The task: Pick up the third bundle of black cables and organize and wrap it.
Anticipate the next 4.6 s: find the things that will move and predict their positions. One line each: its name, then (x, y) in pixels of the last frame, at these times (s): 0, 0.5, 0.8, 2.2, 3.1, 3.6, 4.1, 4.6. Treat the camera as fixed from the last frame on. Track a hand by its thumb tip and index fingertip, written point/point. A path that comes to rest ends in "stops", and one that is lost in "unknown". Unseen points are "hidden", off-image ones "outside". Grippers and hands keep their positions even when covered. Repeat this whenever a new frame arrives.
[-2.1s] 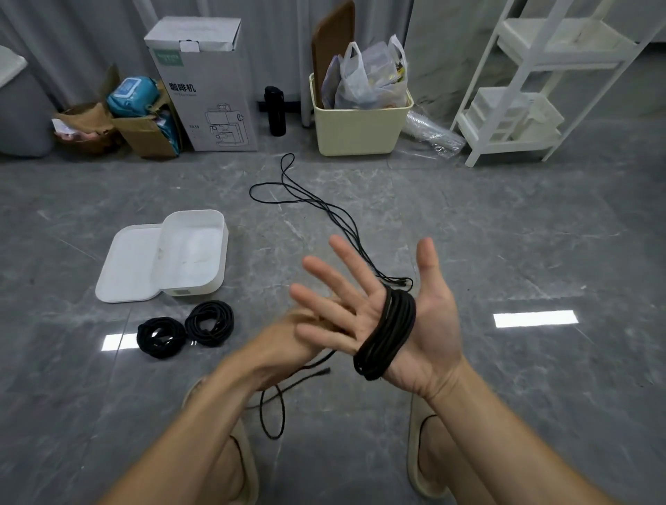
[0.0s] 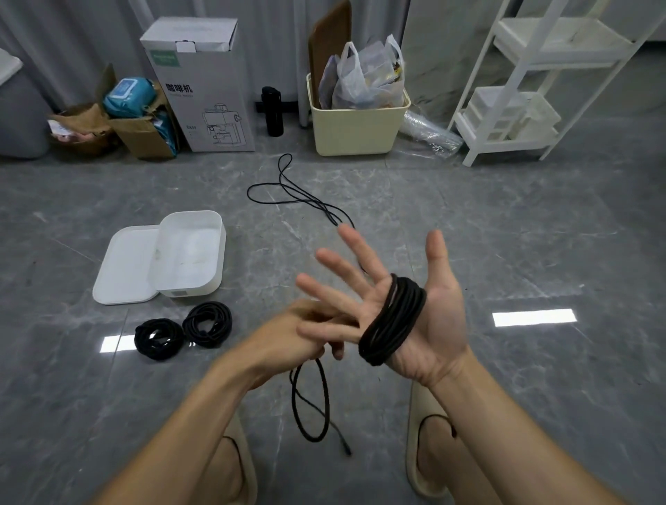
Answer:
black cable: (392, 320) (413, 292) (403, 294) (396, 317) (407, 293) (388, 320) (371, 362) (400, 334)
left hand: (347, 331)/(361, 332) (361, 323)/(374, 349) (373, 346)/(383, 359) (352, 341)/(363, 340) (345, 296)/(383, 330) (368, 335)/(367, 353) (358, 313)/(360, 314) (351, 298)/(369, 327)
right hand: (427, 227)/(318, 238) (463, 220)/(386, 214) (434, 223)/(379, 220) (419, 228)/(328, 233) (444, 223)/(387, 215) (388, 243)/(340, 260) (345, 275)/(299, 386) (361, 270)/(305, 256)

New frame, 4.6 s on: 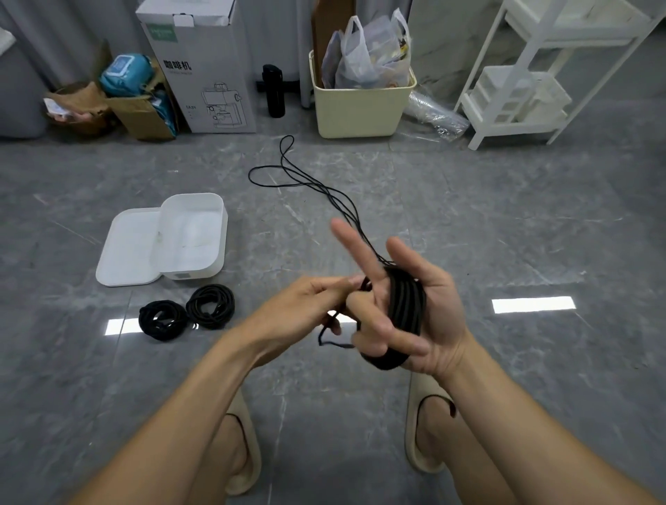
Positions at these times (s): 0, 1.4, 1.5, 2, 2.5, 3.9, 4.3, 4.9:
black cable: (404, 312) (394, 293) (389, 299) (365, 343) (369, 337) (352, 316) (353, 313) (373, 287)
left hand: (355, 278)/(373, 307) (367, 329)/(381, 325) (367, 330)/(378, 331) (332, 349)/(366, 318) (345, 335)/(351, 323) (330, 269)/(357, 288) (352, 297)/(336, 264) (373, 299)/(362, 290)
right hand: (366, 247)/(310, 233) (378, 231)/(364, 215) (363, 247)/(343, 242) (325, 276)/(323, 397) (335, 276)/(336, 382) (356, 248)/(363, 295) (334, 265)/(348, 291) (358, 260)/(365, 279)

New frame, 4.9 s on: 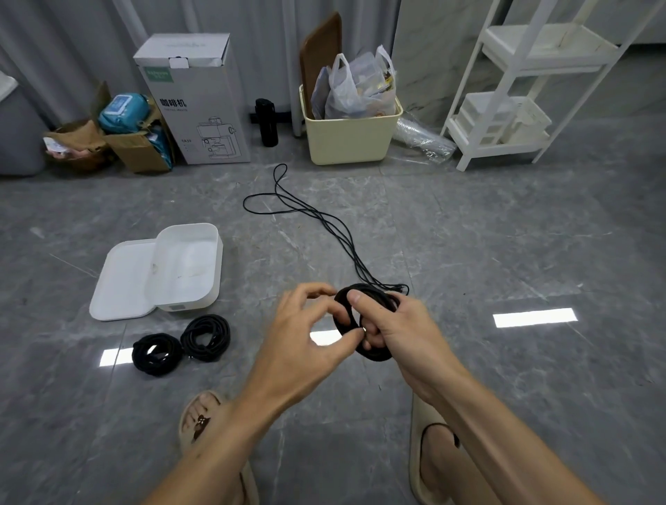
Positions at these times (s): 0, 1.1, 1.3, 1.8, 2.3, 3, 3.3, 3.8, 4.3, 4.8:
black cable: (364, 322) (361, 332) (366, 326) (324, 345) (334, 355) (344, 333) (345, 331) (347, 329) (359, 317) (356, 323)
left hand: (364, 334)/(353, 325) (330, 296)/(319, 319) (326, 293)/(330, 310) (279, 274)/(302, 299) (293, 257)/(297, 289) (327, 292)/(337, 278) (326, 293)/(359, 299) (334, 330)/(339, 312) (349, 311)/(333, 310) (349, 312)/(344, 327)
right hand: (348, 294)/(357, 313) (342, 301)/(359, 322) (348, 295)/(362, 312) (303, 334)/(304, 335) (314, 336)/(323, 335) (342, 291)/(350, 309) (338, 294)/(338, 304) (332, 292)/(348, 321) (345, 285)/(359, 305) (335, 299)/(347, 319)

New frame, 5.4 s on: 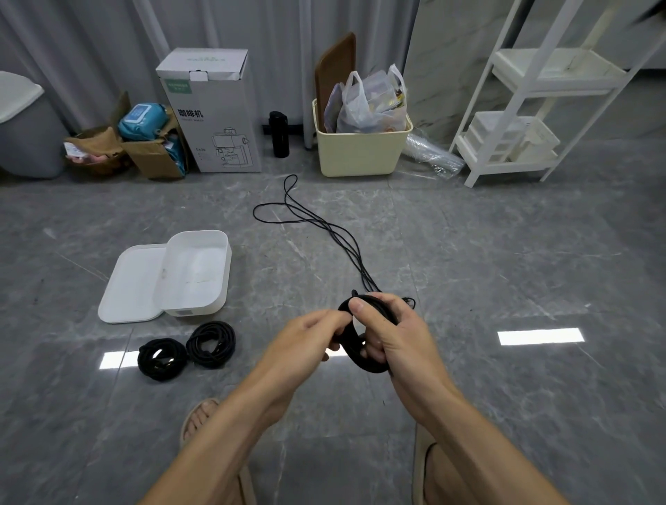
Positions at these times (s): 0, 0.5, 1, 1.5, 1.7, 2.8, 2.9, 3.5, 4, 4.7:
black cable: (364, 333) (366, 332) (368, 331) (385, 332) (373, 338) (362, 345) (358, 352) (356, 339) (355, 332) (347, 339)
left hand: (346, 313)/(344, 335) (337, 301)/(340, 330) (332, 301)/(338, 324) (374, 320)/(375, 345) (363, 313)/(349, 336) (349, 316)/(332, 333) (346, 319)/(330, 335) (330, 299)/(336, 305) (329, 287)/(343, 291) (334, 327)/(349, 336)
right hand: (352, 301)/(354, 300) (357, 299)/(351, 300) (356, 304)/(353, 296) (381, 289)/(400, 311) (371, 296)/(372, 321) (372, 299)/(383, 335) (372, 311)/(373, 342) (363, 299)/(370, 328) (367, 292)/(371, 321) (350, 305)/(358, 341)

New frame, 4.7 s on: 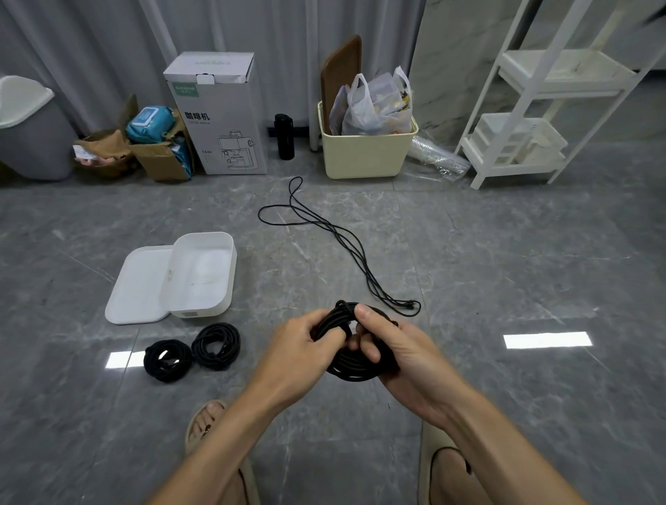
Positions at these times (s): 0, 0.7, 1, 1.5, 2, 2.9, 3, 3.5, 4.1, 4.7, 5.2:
left hand: (340, 331)/(356, 340) (341, 337)/(351, 296) (337, 345)/(359, 297) (359, 328)/(357, 302) (345, 316)/(353, 310) (345, 307)/(352, 303) (342, 306)/(349, 300) (353, 324)/(353, 300) (337, 319)/(350, 292) (366, 330)/(352, 293) (350, 324)/(346, 297)
right hand: (357, 309)/(365, 345) (357, 312)/(343, 297) (358, 326)/(346, 300) (360, 317)/(350, 313) (353, 328)/(342, 327) (356, 310)/(337, 330) (361, 311)/(338, 328) (360, 312)/(337, 325) (360, 318)/(342, 319) (361, 321)/(337, 320) (366, 313)/(344, 328)

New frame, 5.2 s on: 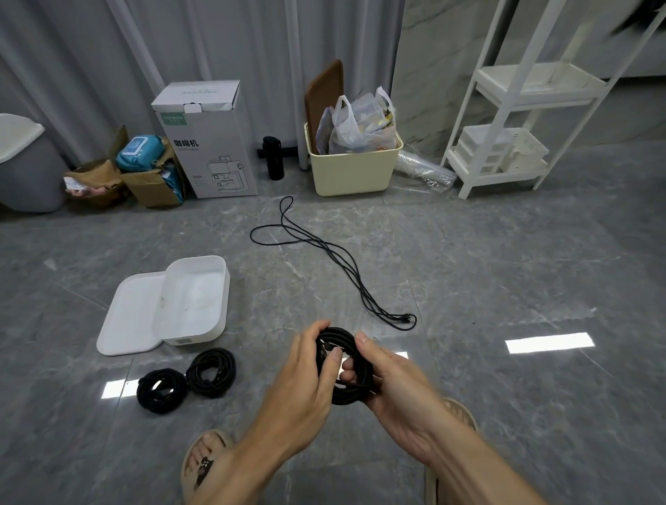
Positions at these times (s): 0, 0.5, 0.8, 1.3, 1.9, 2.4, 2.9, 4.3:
black cable: (344, 365) (334, 367) (337, 368) (347, 367) (347, 362) (341, 370) (341, 384) (333, 367)
left hand: (339, 348)/(334, 320) (344, 345)/(338, 329) (348, 351)/(342, 322) (327, 347)/(328, 354) (332, 343)/(349, 361) (329, 346)/(327, 369) (333, 336)/(324, 345) (317, 310)/(335, 349)
right hand: (355, 336)/(335, 351) (345, 339)/(323, 352) (341, 342)/(325, 347) (338, 358)/(345, 362) (335, 357)/(339, 363) (336, 346)/(328, 359) (334, 354)/(341, 364) (336, 343)/(322, 335)

